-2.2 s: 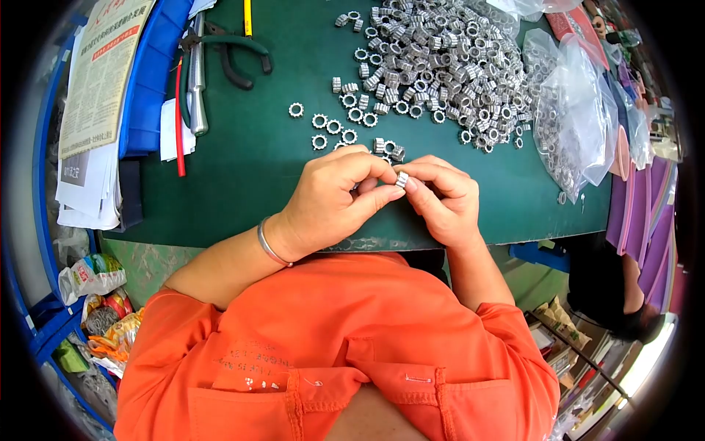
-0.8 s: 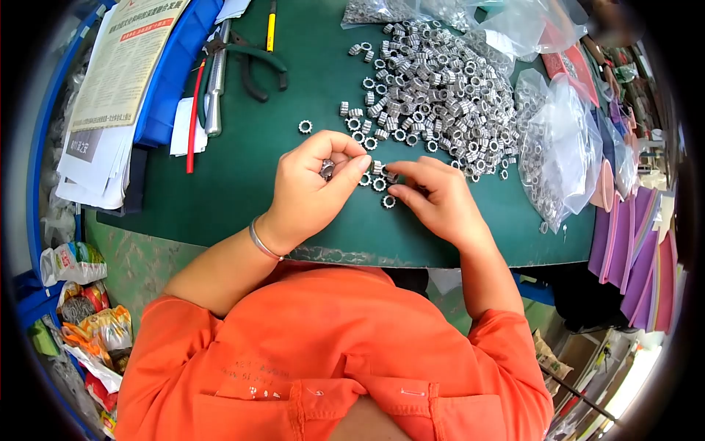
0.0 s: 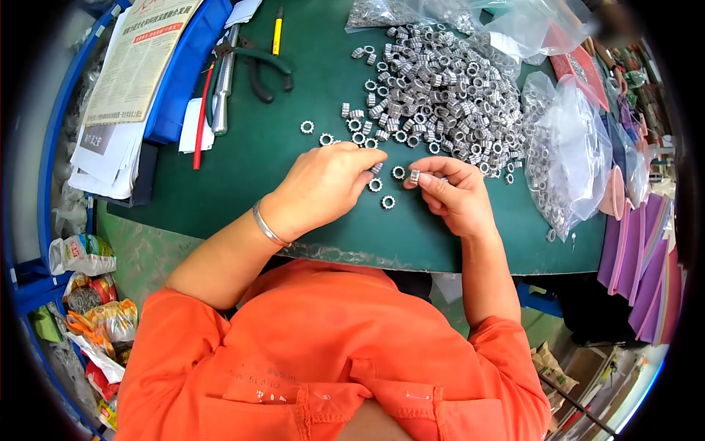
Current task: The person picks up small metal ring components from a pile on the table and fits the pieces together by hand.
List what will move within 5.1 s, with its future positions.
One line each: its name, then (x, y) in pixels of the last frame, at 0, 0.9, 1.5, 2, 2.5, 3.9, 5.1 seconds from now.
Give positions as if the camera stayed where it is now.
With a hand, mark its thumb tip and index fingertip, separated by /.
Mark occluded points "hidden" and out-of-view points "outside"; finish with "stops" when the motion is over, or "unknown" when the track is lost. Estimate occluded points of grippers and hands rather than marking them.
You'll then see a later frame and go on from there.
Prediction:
ribbed metal ring: (377, 168) (407, 176) (406, 174) (407, 177) hidden hidden hidden
handful of metal rings: hidden hidden hidden hidden (356, 178) (352, 117) (347, 150)
handful of metal rings: hidden (439, 183) (435, 179) (433, 180) (449, 195) hidden hidden
left hand: (368, 176)/(377, 159) (394, 182)/(398, 171) (392, 181)/(399, 170) (392, 184)/(396, 175) (396, 184)/(389, 179) (361, 117)/(365, 112) (384, 183)/(388, 170)
right hand: (423, 175)/(414, 166) (414, 183)/(417, 170) (412, 181)/(412, 167) (414, 177)/(405, 169) (441, 171)/(430, 175) (591, 135)/(592, 127) (407, 208)/(406, 185)

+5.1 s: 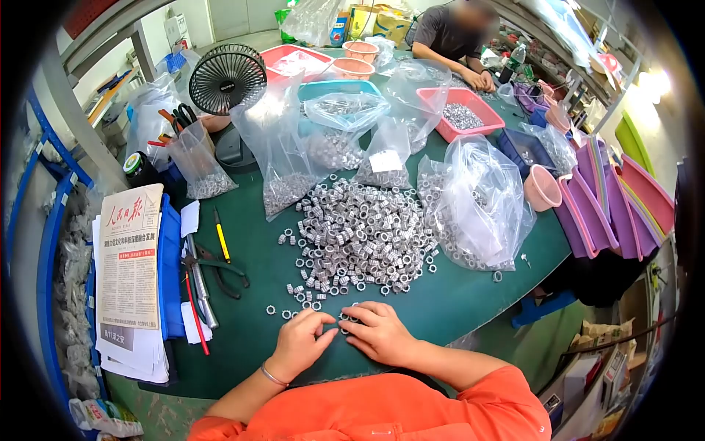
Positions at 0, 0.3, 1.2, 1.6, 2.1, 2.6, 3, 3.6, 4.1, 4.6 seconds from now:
handful of metal rings: (298, 321) (300, 325) (276, 310) (266, 309) stops
left hand: (331, 329)/(329, 321) (321, 318)/(318, 313) (291, 298)/(289, 296) (280, 297)/(278, 296) (279, 294)/(277, 288) stops
right hand: (354, 337)/(345, 325) (346, 330)/(340, 319) (316, 337)/(307, 323) (329, 330)/(319, 318) (375, 310)/(374, 304) (370, 322)/(369, 312) (373, 319)/(369, 312) (374, 318)/(366, 316) (381, 309)/(376, 305) (360, 325)/(363, 319)

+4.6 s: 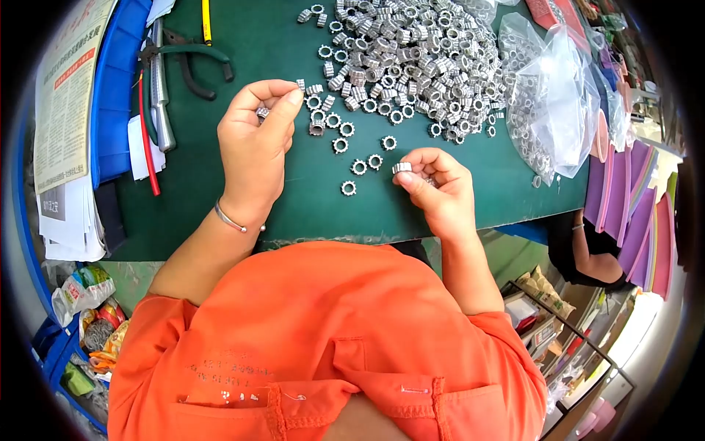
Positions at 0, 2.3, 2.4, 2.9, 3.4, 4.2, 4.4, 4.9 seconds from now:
ribbed metal ring: (374, 162) (398, 181) (398, 182) hidden hidden hidden hidden hidden
ribbed metal ring: (348, 187) (348, 187) (348, 187) (348, 187) (348, 187) (391, 166) (389, 166) hidden
handful of metal rings: (262, 112) hidden hidden (255, 113) (256, 112) (256, 109) (253, 110) (248, 110)
handful of metal rings: (430, 180) (414, 199) (413, 200) (408, 193) (403, 186) (403, 190) (401, 192) (383, 165)
right hand: (401, 173)/(405, 165) (404, 171)/(391, 172) (404, 172)/(392, 173) (363, 176)/(366, 162) (374, 187)/(370, 181) (398, 164)/(386, 161) (398, 167)/(385, 162) (345, 157)/(349, 146)

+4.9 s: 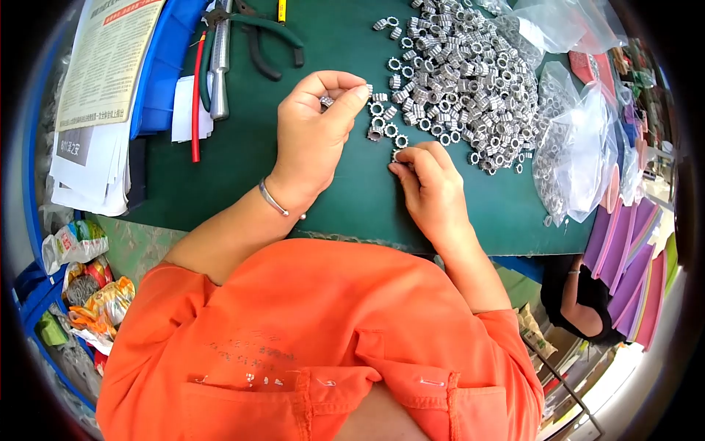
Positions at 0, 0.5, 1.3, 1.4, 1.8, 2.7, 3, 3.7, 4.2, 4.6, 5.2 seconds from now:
ribbed metal ring: (401, 141) (400, 139) (421, 170) (437, 173) hidden hidden hidden hidden hidden hidden hidden
ribbed metal ring: (390, 130) (390, 130) (390, 130) (390, 130) (394, 138) (392, 125) (415, 138) hidden hidden hidden hidden
ribbed metal ring: (374, 135) (374, 135) (374, 135) (374, 135) (374, 135) (374, 135) (374, 135) (387, 147) (397, 176) (402, 183) hidden
ribbed metal ring: hidden hidden hidden hidden (378, 107) (378, 107) (378, 107) (366, 135) (382, 131) (375, 152) (398, 153)
handful of metal rings: (326, 101) (329, 102) (345, 113) (343, 108) (332, 100) (349, 124) (334, 106) (342, 119) (346, 127) (352, 134) (360, 143)
handful of metal rings: (431, 181) (418, 154) (454, 183) (459, 175) (449, 165) (427, 145) (446, 152) (409, 157) (421, 182) (427, 189) (455, 175)
left hand: (366, 91)/(362, 86) (368, 96)/(366, 94) (381, 123)/(378, 115) (375, 112)/(375, 106) (364, 98)/(363, 94) (382, 125)/(383, 111) (368, 107)/(371, 99) (361, 140)/(364, 123) (374, 141)/(379, 125) (372, 158)/(382, 143) (389, 157)/(391, 144)
right hand: (398, 167)/(404, 158) (400, 144)/(414, 144) (431, 175)/(439, 166) (448, 178)/(450, 155) (394, 146)/(401, 140) (391, 139)/(400, 124) (418, 148)/(418, 136) (393, 151)/(394, 137) (404, 179)/(405, 167) (408, 190)/(406, 177) (428, 181)/(431, 165)

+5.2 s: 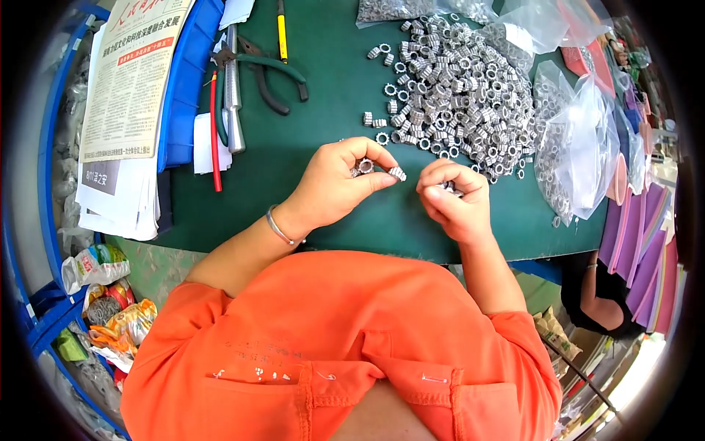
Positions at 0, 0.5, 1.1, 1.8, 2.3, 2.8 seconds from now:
ribbed metal ring: (382, 139) (382, 139) (386, 155) hidden hidden hidden
handful of metal rings: (362, 168) (308, 129) (340, 148) (355, 170) hidden hidden
handful of metal rings: (449, 189) (445, 183) (423, 167) (437, 177) (623, 167) hidden
left hand: (390, 178)/(391, 166) (344, 132)/(341, 120) (363, 158)/(364, 141) (382, 175)/(384, 159) (399, 143)/(397, 117) (428, 147)/(432, 102)
right hand: (425, 197)/(427, 182) (453, 169)/(441, 166) (402, 159)/(397, 145) (416, 180)/(415, 174) (636, 155)/(631, 154) (511, 138)/(516, 127)

